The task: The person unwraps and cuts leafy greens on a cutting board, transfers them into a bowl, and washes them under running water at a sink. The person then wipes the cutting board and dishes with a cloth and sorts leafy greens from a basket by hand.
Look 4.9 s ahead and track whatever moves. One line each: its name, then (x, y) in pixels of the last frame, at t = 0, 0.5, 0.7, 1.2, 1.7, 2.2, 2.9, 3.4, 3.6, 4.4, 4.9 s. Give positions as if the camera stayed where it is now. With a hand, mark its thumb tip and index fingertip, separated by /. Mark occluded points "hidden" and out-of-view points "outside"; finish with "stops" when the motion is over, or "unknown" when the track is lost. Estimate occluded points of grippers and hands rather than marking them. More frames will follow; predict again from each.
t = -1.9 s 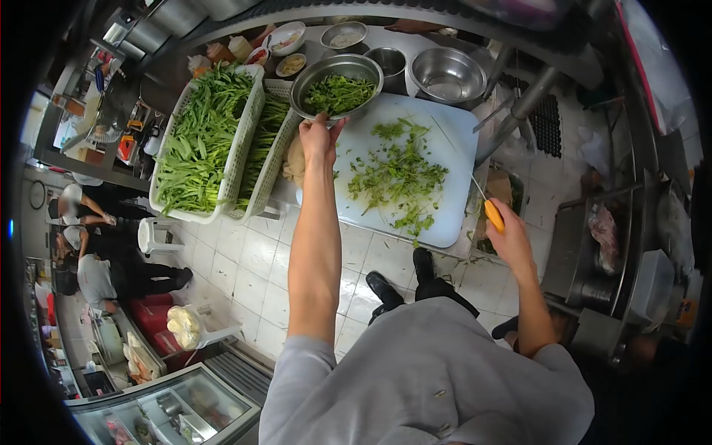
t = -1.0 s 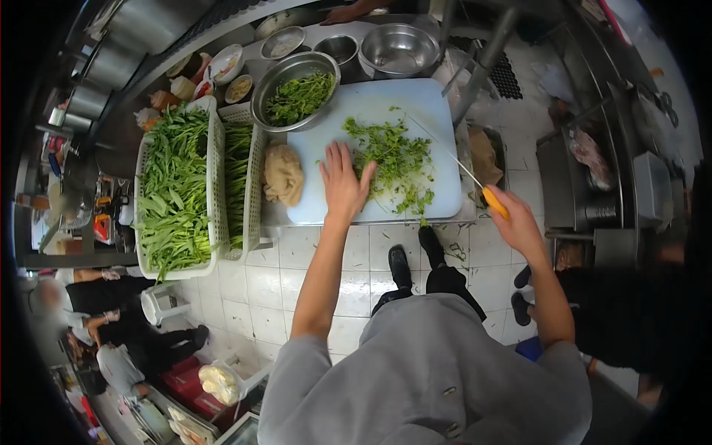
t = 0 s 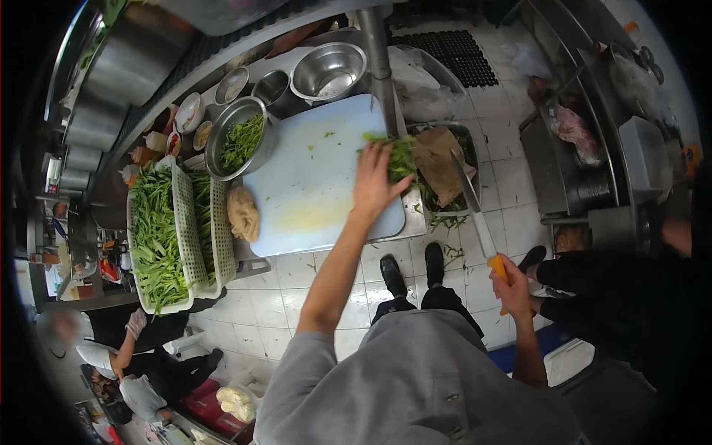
orange-handled kitchen knife: (482, 228) (440, 240) (440, 235) (427, 227) (437, 226) (392, 249) (537, 229) (552, 234) (550, 224) (541, 214) (557, 223)
beige wiping cloth: (243, 212) (243, 212) (243, 212) (243, 212) (243, 212) (254, 196) (350, 142) (364, 135) (449, 178) (470, 199) (283, 201)
pile of green leaf scraps: (396, 159) (440, 173) stops
left hand: (409, 177)/(390, 145) (411, 131)/(413, 119) (308, 182)/(305, 173) (304, 182)/(284, 176) (370, 179)/(370, 164) (268, 213)/(248, 198) (331, 144)/(303, 126) (370, 160)/(370, 134) (439, 184)/(437, 159) (454, 206)/(443, 182) (294, 208)/(272, 198)
right hand: (493, 276)/(496, 256) (465, 300)/(465, 280) (454, 283)/(457, 265) (444, 266)/(445, 248) (449, 278)/(452, 258) (412, 296)/(412, 273) (535, 269)/(536, 255) (550, 272)/(551, 258) (552, 259)/(552, 245) (545, 248)/(547, 230) (557, 254)/(560, 239)

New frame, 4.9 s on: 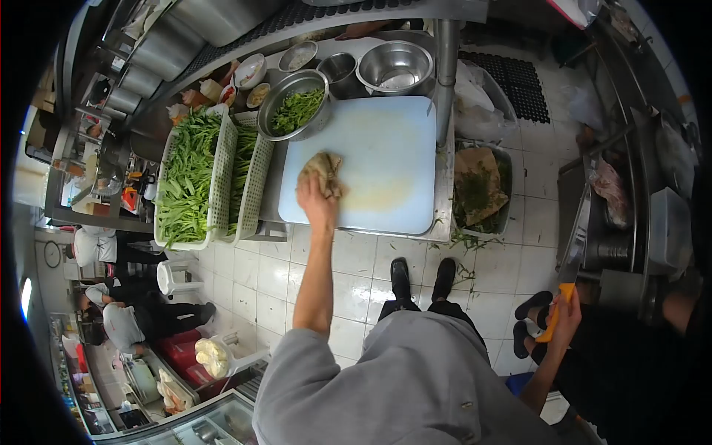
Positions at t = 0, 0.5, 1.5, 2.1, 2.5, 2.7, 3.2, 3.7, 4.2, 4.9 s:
orange-handled kitchen knife: (571, 267) (571, 267) (559, 266) (573, 274) (573, 263) (570, 242) (569, 249) (564, 258) (560, 256) (457, 183)
beige wiping cloth: (323, 175) (358, 134) (430, 162) (423, 187) (404, 182) (426, 185) (403, 122) (426, 147) (289, 183) (469, 251)
left hand: (331, 184)/(314, 169) (347, 149)/(337, 133) (451, 171)/(450, 160) (408, 185)/(407, 168) (394, 200)/(393, 182) (400, 188)/(399, 168) (391, 133)/(389, 115) (421, 162)/(429, 145) (299, 181)/(289, 169) (462, 261)/(475, 225)
right hand: (563, 296)/(569, 283) (564, 299)/(569, 285) (551, 299)/(555, 285) (564, 307)/(567, 295) (566, 293)/(571, 280) (565, 275)/(569, 261) (564, 285)/(570, 270) (556, 294)/(562, 279) (554, 292)/(562, 274) (495, 257)/(511, 223)

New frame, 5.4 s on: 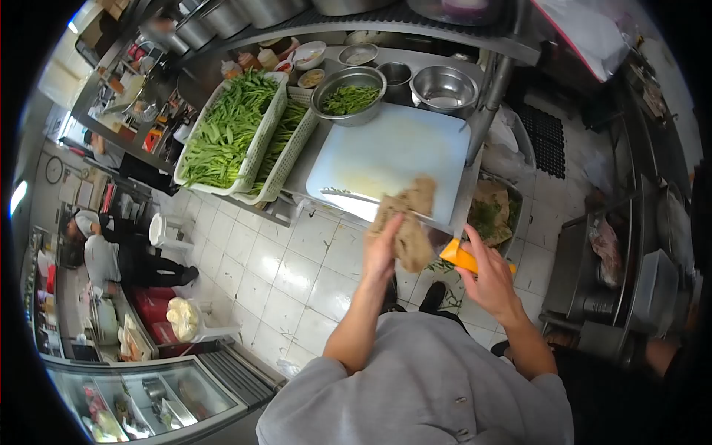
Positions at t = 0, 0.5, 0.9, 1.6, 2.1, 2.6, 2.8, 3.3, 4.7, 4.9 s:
orange-handled kitchen knife: (428, 233) (446, 201) (428, 169) (428, 169) (428, 169) (423, 163) (446, 173) (561, 240) (475, 200) (437, 176)
beige wiping cloth: (406, 225) (308, 249) (372, 250) (519, 271) (469, 223) (344, 187) (364, 176) (396, 163) (437, 237) (376, 198)
left hand: (398, 215)/(399, 203) (304, 250)/(303, 244) (360, 259)/(363, 246) (503, 263)/(503, 248) (433, 257)/(437, 230) (356, 193)/(347, 171) (374, 193)/(366, 167) (395, 162)/(391, 148) (427, 235)/(439, 227) (365, 187)/(370, 179)
right hand: (461, 269)/(469, 227) (467, 244)/(484, 211) (492, 178)/(480, 163) (533, 275)/(540, 264) (464, 250)/(461, 234) (434, 201)/(445, 185) (458, 215)/(465, 204) (549, 307)/(561, 287) (481, 266)/(494, 249) (447, 217)/(455, 205)

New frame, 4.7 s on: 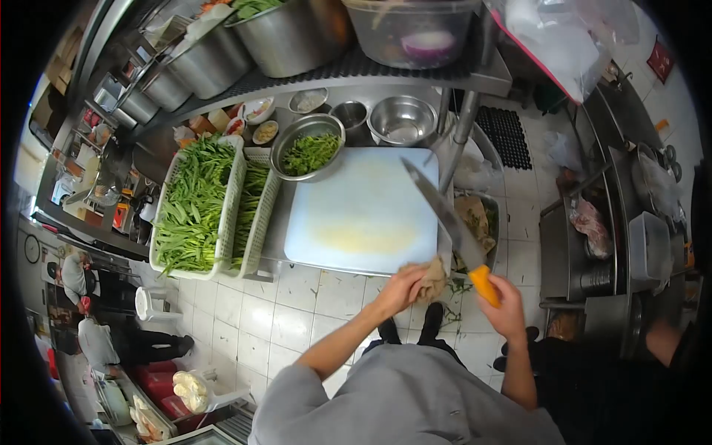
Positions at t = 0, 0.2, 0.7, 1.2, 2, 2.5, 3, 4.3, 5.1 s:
orange-handled kitchen knife: (458, 236) (414, 215) (410, 215) (410, 215) (410, 215) (410, 215) (410, 215) hidden hidden
beige wiping cloth: (428, 279) (360, 257) (318, 226) (326, 166) (383, 315) (526, 292) (552, 197) (516, 77) (597, 70)
round steel colander bowl: (307, 148) (307, 148) (310, 149) (480, 293) (560, 293) (604, 253) (618, 173) (609, 110) (620, 105)
chopped leafy greens: (309, 155) (309, 155) (307, 157) (471, 293) (563, 295) (619, 253) (631, 162) (610, 95) (632, 69)
left hand: (418, 280)/(428, 269) (347, 248)/(350, 238) (322, 227)/(317, 214) (323, 161)/(320, 148) (364, 302)/(374, 296) (526, 275)/(521, 278) (559, 197)/(552, 200) (517, 72)/(512, 75) (596, 75)/(597, 69)
right hand: (478, 299)/(487, 280) (433, 257)/(439, 242) (323, 162)/(331, 167) (506, 328)/(506, 316) (565, 322)/(562, 323) (614, 273)/(610, 269) (628, 193)/(626, 192) (620, 118)/(623, 128) (617, 97)/(615, 98)

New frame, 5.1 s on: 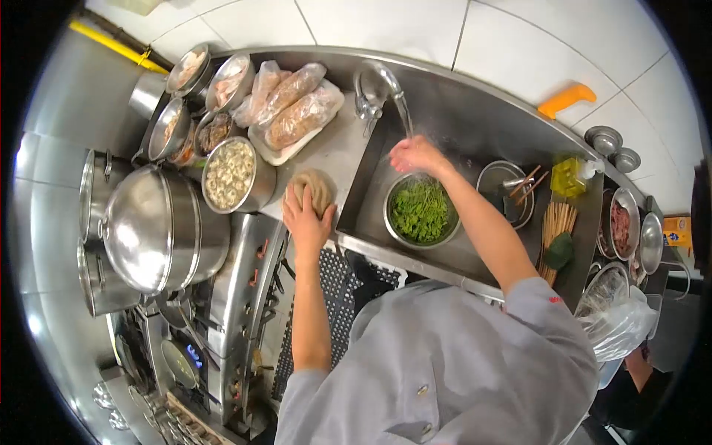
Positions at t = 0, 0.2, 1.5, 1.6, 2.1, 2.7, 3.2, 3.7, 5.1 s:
beige wiping cloth: (310, 192) (309, 198) (410, 170) (407, 170) (403, 174) (410, 177) (434, 139) (405, 140) (425, 144)
left hand: (326, 210)/(306, 189) (323, 220)/(308, 201) (432, 127)/(430, 118) (430, 129)/(426, 121) (400, 168)/(390, 161) (437, 124)/(430, 117) (430, 145)/(417, 138) (392, 115)/(399, 113) (423, 125)/(423, 132)
right hand: (394, 152)/(393, 157) (408, 159)/(402, 156) (397, 150)/(395, 132) (403, 158)/(395, 145) (386, 147)/(383, 146) (396, 160)/(396, 139) (477, 118)/(467, 111) (411, 147)/(415, 129) (437, 134)/(436, 131)

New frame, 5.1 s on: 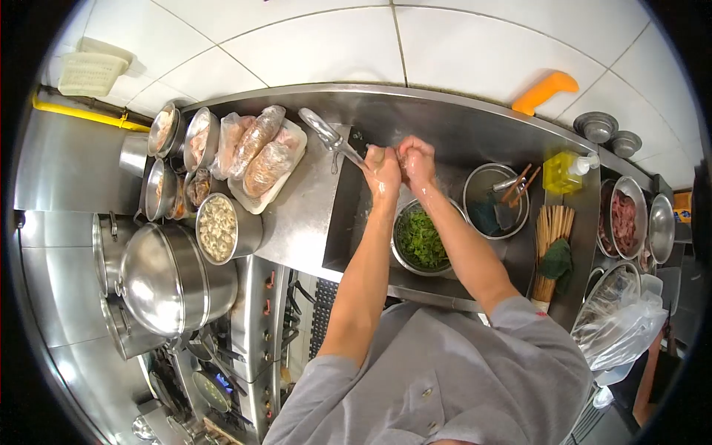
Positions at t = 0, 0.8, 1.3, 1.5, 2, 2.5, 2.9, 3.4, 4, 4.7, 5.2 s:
beige wiping cloth: (398, 165) (324, 219) (306, 232) (304, 233) (305, 232) (305, 231) (301, 239) stops
round steel colander bowl: (426, 236) (417, 228) (379, 214) (379, 214) (379, 214) (379, 214) (379, 214) (403, 201) (391, 181) (384, 179) (389, 184)
chopped leafy greens: (423, 239) (418, 232) (386, 218) (383, 216) (378, 222) (378, 211) (385, 212) (395, 210) (375, 215) (373, 214) (364, 215)
left hand: (389, 149)/(389, 158) (320, 204)/(310, 216) (299, 237)/(287, 238) (297, 238)/(285, 239) (298, 237)/(287, 238) (297, 238)/(285, 238) (320, 249)/(299, 236) (380, 211)/(374, 204) (356, 198)/(352, 189) (352, 202)/(347, 194) (360, 204)/(355, 197)
right hand: (404, 157)/(401, 155) (424, 194)/(419, 186) (390, 219)/(385, 195) (389, 205)/(391, 178) (388, 223)/(374, 201) (383, 201)/(392, 177) (393, 216)/(391, 190) (390, 194)/(381, 190) (374, 202)/(369, 175) (381, 202)/(358, 164) (380, 188)/(366, 163)

